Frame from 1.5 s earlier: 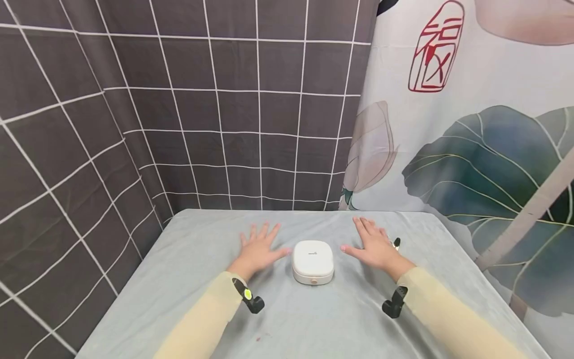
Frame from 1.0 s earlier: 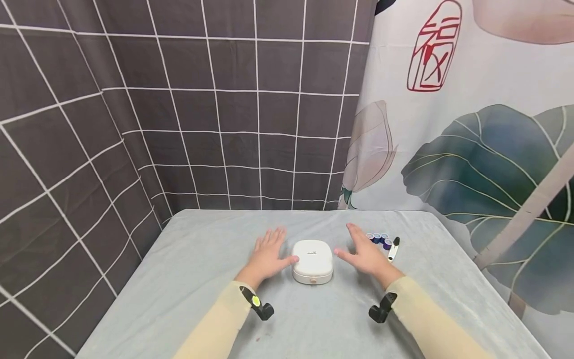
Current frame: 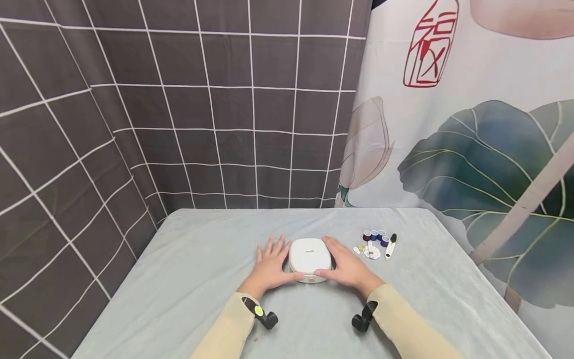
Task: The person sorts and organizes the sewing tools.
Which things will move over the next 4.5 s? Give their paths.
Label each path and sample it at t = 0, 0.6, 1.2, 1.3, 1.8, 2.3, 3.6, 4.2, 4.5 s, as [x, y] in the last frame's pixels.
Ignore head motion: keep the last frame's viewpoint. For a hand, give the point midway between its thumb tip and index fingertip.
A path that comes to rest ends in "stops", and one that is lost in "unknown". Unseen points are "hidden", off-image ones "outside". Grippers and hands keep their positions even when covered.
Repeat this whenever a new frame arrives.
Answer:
right hand: [323, 255] [313, 256] [312, 255] [312, 255] [312, 254] [312, 252] [315, 229] [316, 213] [316, 210]

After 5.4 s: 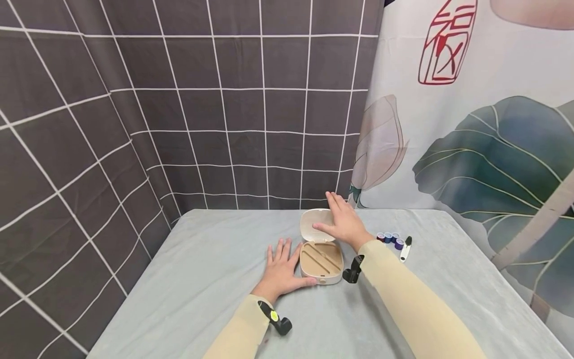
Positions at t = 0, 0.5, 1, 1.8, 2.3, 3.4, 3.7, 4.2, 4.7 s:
right hand: [325, 209] [325, 207] [326, 206] [342, 213] [349, 236] [336, 262] stops

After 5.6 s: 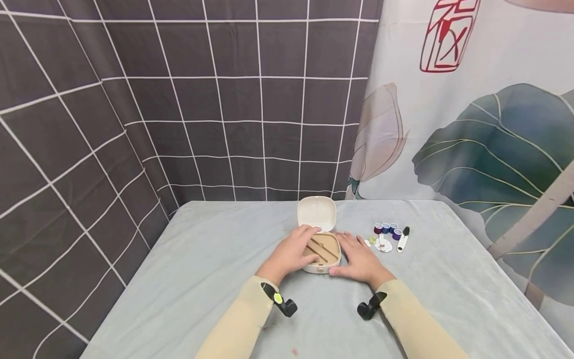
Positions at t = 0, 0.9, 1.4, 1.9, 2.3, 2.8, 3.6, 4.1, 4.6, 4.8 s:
tan inner tray with dividers: [321, 249] [324, 249] [325, 249] [325, 249] [326, 249] [325, 246] [303, 236] [281, 230] [272, 231] [270, 234]
left hand: [325, 244] [328, 256] [328, 257] [328, 257] [328, 257] [329, 253] [307, 242] [286, 235] [276, 236] [274, 238]

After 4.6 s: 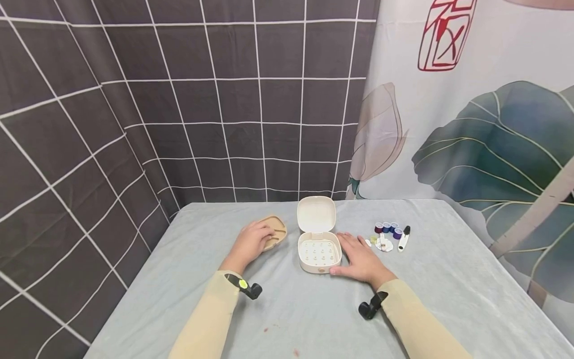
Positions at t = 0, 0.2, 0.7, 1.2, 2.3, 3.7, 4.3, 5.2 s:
tan inner tray with dividers: [272, 231] [270, 234] [271, 239] [271, 240] [263, 242] stops
left hand: [276, 236] [275, 238] [276, 245] [276, 245] [309, 251] stops

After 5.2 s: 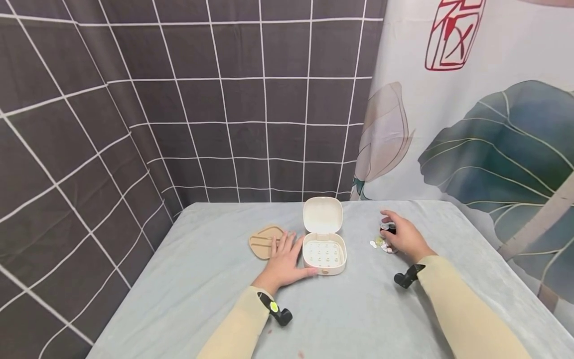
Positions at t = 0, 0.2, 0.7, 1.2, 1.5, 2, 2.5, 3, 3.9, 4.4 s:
dark red thread spool: [383, 229] [383, 229] [380, 229] [368, 222] [360, 223] [344, 230] [329, 235] [316, 238] [314, 241] [312, 240]
right hand: [386, 222] [388, 222] [386, 221] [374, 211] [365, 213] [349, 219] [333, 224] [319, 228] [313, 236] [312, 238]

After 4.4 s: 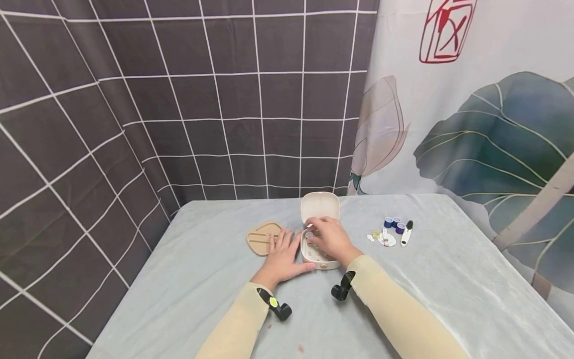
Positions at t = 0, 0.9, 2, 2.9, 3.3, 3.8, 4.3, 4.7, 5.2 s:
right hand: [310, 233] [309, 233] [308, 234] [354, 214] [390, 211] [409, 218] [410, 221] stops

